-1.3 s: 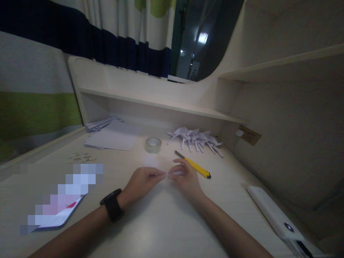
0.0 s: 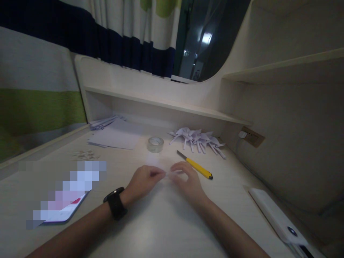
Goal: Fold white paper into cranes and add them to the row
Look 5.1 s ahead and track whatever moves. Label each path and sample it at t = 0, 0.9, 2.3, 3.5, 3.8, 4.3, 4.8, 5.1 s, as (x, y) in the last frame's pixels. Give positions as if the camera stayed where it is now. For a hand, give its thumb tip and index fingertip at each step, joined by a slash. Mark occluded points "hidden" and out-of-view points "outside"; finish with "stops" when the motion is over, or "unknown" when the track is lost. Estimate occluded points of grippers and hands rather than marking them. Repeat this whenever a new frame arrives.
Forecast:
rolled white paper tube: (167, 173) (167, 175) (165, 176) (168, 182) (168, 178) (168, 178) (167, 174) (167, 174)
left hand: (165, 173)/(166, 177) (165, 175)/(166, 181) (166, 177)/(164, 172) (164, 185)/(163, 185) (161, 182)/(164, 178) (162, 182)/(164, 181) (161, 178)/(159, 177) (161, 178)/(162, 175)
right hand: (172, 175)/(172, 172) (170, 175)/(172, 176) (172, 175)/(174, 175) (171, 187)/(170, 185) (172, 182)/(169, 179) (170, 180)/(167, 178) (174, 177)/(172, 176) (173, 178)/(175, 181)

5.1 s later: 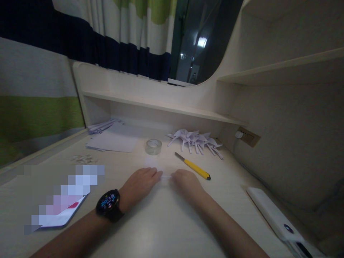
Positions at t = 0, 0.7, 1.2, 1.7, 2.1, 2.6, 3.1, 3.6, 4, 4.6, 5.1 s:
rolled white paper tube: (165, 176) (150, 182) (151, 181) (152, 182) (152, 182) (152, 182) (151, 183) (151, 182) (152, 183) (150, 163) (146, 163)
yellow utility knife: (193, 166) (193, 166) (193, 166) (193, 166) (193, 166) (193, 166) (193, 166) (193, 166) (193, 166) (191, 164) (188, 159)
left hand: (159, 179)/(160, 177) (162, 188)/(163, 188) (163, 189)/(163, 190) (161, 190)/(162, 192) (159, 189)/(160, 193) (160, 188)/(160, 192) (161, 189)/(161, 192) (162, 187)/(161, 190) (165, 187)/(163, 187) (158, 161)/(157, 163) (151, 155)/(155, 158)
right hand: (171, 180)/(173, 182) (168, 188)/(171, 190) (168, 191)/(172, 194) (169, 193)/(169, 197) (167, 194)/(166, 197) (165, 195)/(163, 195) (164, 195)/(164, 197) (166, 191)/(162, 194) (166, 187)/(164, 188) (193, 163)/(193, 159) (189, 162)/(186, 154)

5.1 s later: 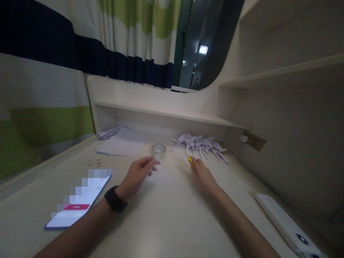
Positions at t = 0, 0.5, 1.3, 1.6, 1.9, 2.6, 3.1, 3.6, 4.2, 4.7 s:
rolled white paper tube: (151, 167) (147, 177) (147, 177) (147, 176) (146, 176) (146, 175) (150, 168) (154, 162) stops
yellow utility knife: (192, 163) (177, 174) (178, 174) (178, 174) (178, 174) (178, 174) (178, 174) (176, 177) stops
right hand: (193, 167)/(190, 158) (183, 183)/(170, 167) (182, 183)/(170, 168) (182, 183)/(170, 168) (183, 183)/(170, 168) (182, 183)/(170, 169) (183, 184)/(170, 168) (176, 185)/(168, 169) stops

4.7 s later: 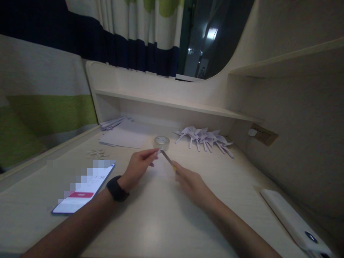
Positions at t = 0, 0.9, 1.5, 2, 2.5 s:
yellow utility knife: (178, 172) (182, 186) (180, 179) (182, 169) (181, 179)

